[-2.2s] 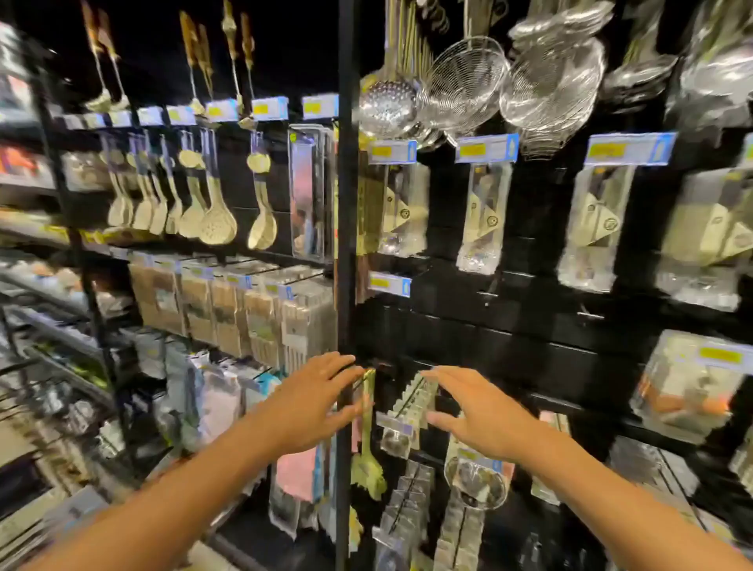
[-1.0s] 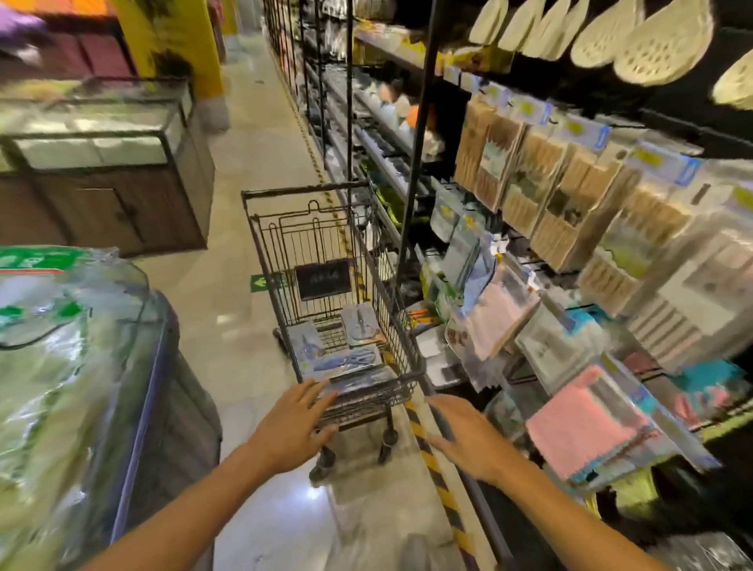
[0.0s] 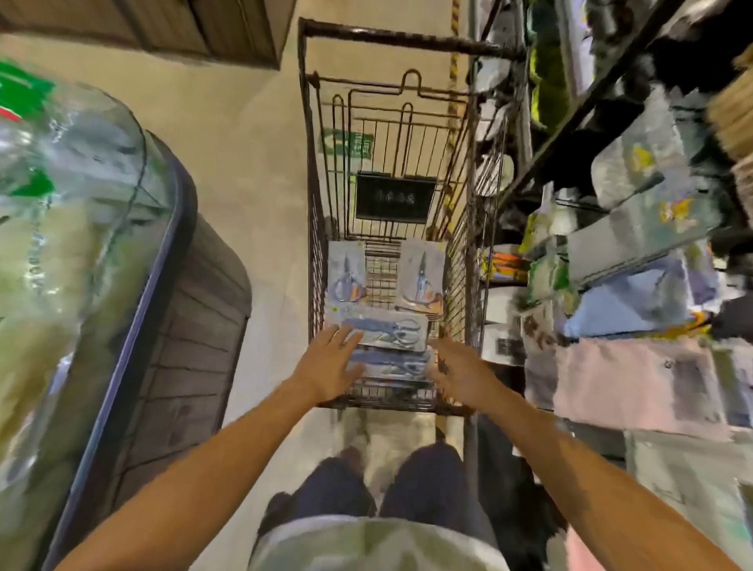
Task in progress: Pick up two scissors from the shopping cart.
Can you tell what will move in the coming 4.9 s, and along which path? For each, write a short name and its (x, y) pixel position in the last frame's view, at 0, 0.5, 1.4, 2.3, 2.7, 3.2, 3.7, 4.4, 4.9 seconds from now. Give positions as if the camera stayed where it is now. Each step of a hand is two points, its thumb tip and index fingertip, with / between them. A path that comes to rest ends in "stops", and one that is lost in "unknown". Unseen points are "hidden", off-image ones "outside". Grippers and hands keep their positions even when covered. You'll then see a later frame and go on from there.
packaged blue scissors: (379, 328) (379, 328) (370, 327) (374, 309) (353, 304) (346, 309) (345, 306) (358, 253) (417, 256)
packaged blue scissors: hidden hidden hidden (415, 253) (415, 253) (387, 274) (392, 264) (458, 209) (692, 346)
left hand: (362, 368)/(349, 354) (363, 346)/(356, 323) (362, 354)/(353, 335) (385, 323)/(348, 285) (361, 323)/(334, 284) (350, 330)/(327, 291) (350, 328)/(327, 287) (361, 275)/(333, 222) (405, 292)/(390, 197)
right hand: (427, 372)/(431, 345) (406, 341)/(404, 324) (389, 338)/(394, 317) (387, 331)/(390, 302) (398, 336)/(399, 310) (391, 337)/(386, 304) (391, 346)/(386, 307) (438, 311)/(456, 282) (506, 357)/(588, 305)

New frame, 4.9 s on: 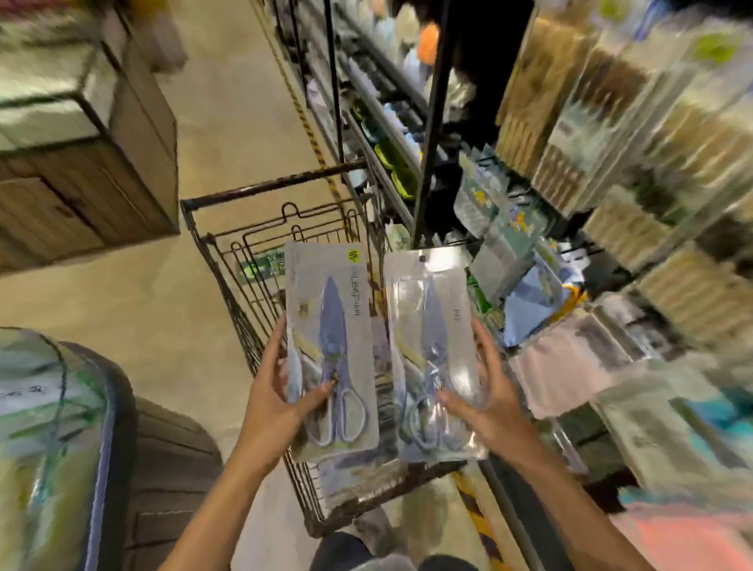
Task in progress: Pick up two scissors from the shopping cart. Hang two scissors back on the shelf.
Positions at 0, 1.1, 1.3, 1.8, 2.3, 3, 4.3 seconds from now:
packaged blue scissors: (332, 350) outside hidden hidden hidden hidden hidden
left hand: (335, 383)/(290, 316) outside unknown

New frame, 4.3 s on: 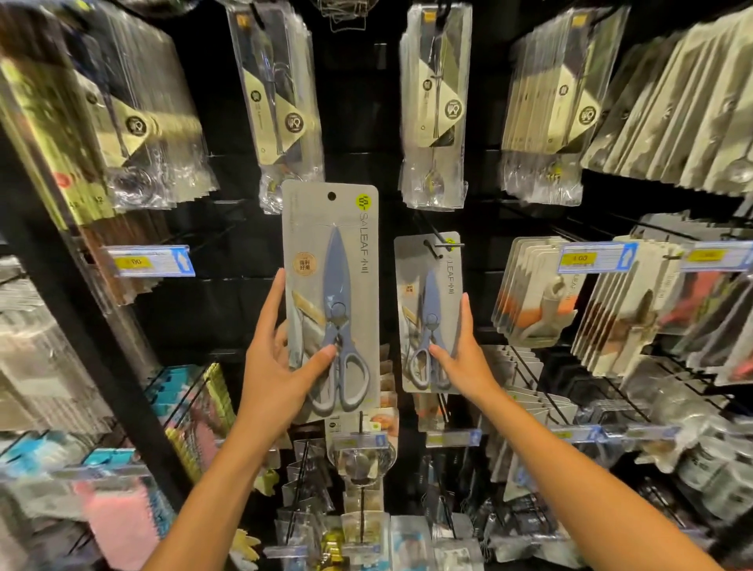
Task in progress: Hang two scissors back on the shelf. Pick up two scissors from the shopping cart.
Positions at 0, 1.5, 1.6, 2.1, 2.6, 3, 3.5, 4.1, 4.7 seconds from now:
packaged blue scissors: (333, 299) (379, 338) (393, 346) (435, 347) (432, 331) (430, 309) (430, 286) hidden hidden
packaged blue scissors: (428, 312) (421, 239) (421, 239) (421, 239) (421, 239) hidden hidden hidden hidden
left hand: (337, 347)/(284, 272) (379, 380)/(332, 293) (392, 382)/(348, 296) (432, 378)/(394, 290) (433, 361)/(397, 285) (430, 340)/(408, 274) (405, 365)/(381, 306) outside/(93, 568) unknown
right hand: (430, 344)/(464, 293) (395, 403)/(427, 324) (405, 405)/(438, 329) (442, 404)/(481, 332) (433, 389)/(471, 316) (426, 363)/(464, 294) (438, 379)/(446, 331) outside/(176, 514) outside

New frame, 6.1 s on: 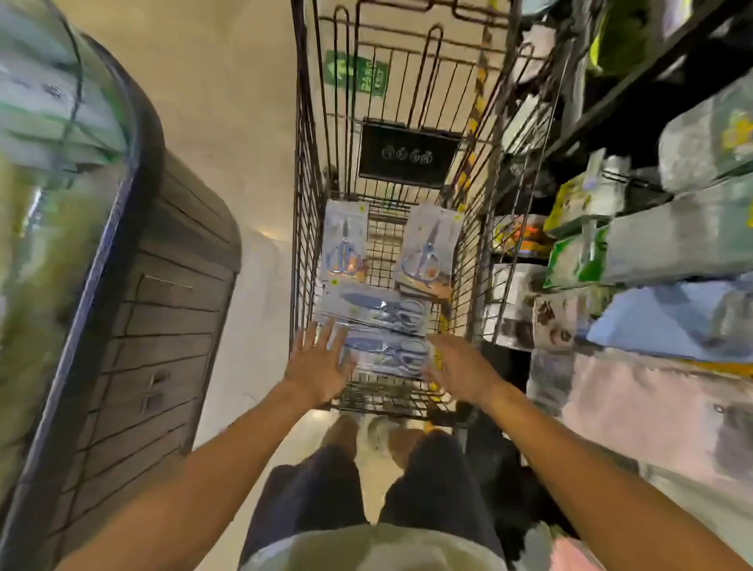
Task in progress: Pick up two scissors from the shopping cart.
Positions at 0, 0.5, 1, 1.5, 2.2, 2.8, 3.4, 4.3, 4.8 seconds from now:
packaged blue scissors: (376, 307) (376, 307) (372, 315) (379, 323) (387, 306) (349, 298) (341, 310) (337, 312) (337, 292)
packaged mint-green scissors: hidden hidden hidden hidden hidden (393, 307) (384, 312) (385, 323) (408, 321)
left hand: (353, 352)/(342, 322) (363, 336)/(349, 310) (355, 342)/(342, 319) (354, 347)/(341, 318) (370, 330)/(355, 293) (335, 317)/(326, 267) (333, 326)/(321, 280) (327, 330)/(314, 283) (319, 310)/(310, 253)
right hand: (422, 363)/(427, 334) (394, 324)/(391, 299) (395, 335)/(393, 315) (382, 338)/(393, 305) (409, 324)/(411, 296) (407, 342)/(407, 317) (387, 323)/(393, 298) (379, 343)/(391, 299) (407, 339)/(427, 301)

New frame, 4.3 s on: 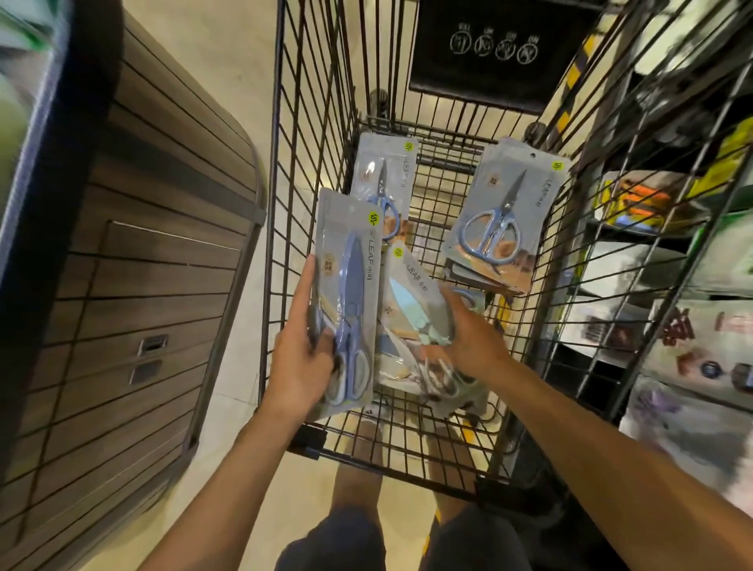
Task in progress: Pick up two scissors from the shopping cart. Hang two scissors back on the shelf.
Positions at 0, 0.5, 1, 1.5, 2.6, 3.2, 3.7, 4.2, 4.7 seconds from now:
packaged blue scissors: (347, 304) (330, 284) hidden hidden hidden hidden hidden hidden hidden
packaged mint-green scissors: (424, 324) (462, 345) hidden hidden hidden hidden hidden hidden hidden
left hand: (329, 331)/(309, 256) (294, 315)/(277, 204) unknown
right hand: (411, 351)/(438, 285) (456, 372)/(499, 305) unknown

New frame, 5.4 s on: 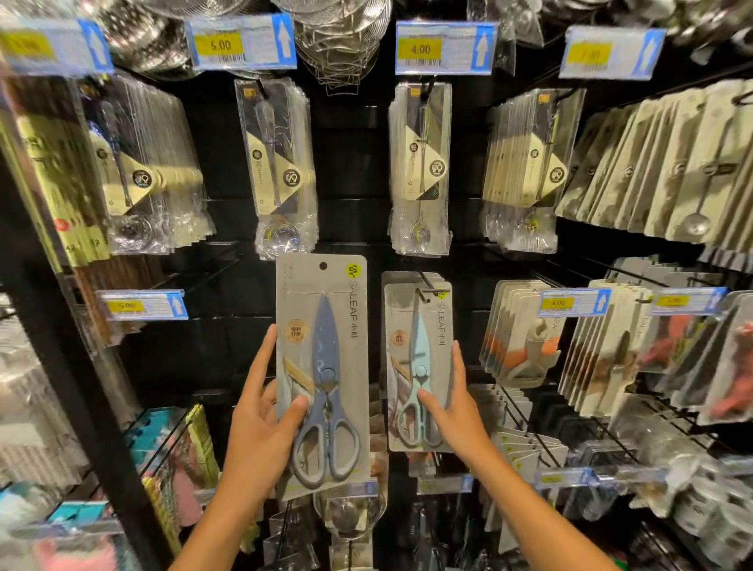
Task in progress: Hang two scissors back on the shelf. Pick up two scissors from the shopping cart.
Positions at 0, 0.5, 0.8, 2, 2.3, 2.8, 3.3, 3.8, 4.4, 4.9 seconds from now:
packaged blue scissors: (324, 374) (321, 372) (330, 377) (424, 390) (424, 387) (418, 354) (415, 342) (413, 334) hidden hidden
packaged mint-green scissors: (420, 367) (417, 350) (414, 285) (414, 285) (414, 285) hidden hidden hidden hidden hidden
left hand: (308, 394)/(273, 329) (305, 391)/(270, 326) (314, 400)/(279, 336) (404, 399)/(381, 334) (406, 394)/(385, 329) (419, 369)/(386, 311) (419, 360)/(390, 302) (357, 409)/(347, 361) outside unknown
right hand: (418, 388)/(457, 338) (420, 384)/(465, 338) (411, 403)/(450, 352) (437, 433)/(466, 370) (436, 425)/(465, 364) (417, 388)/(447, 330) (414, 378)/(436, 321) (412, 403)/(424, 365) outside/(117, 567) outside

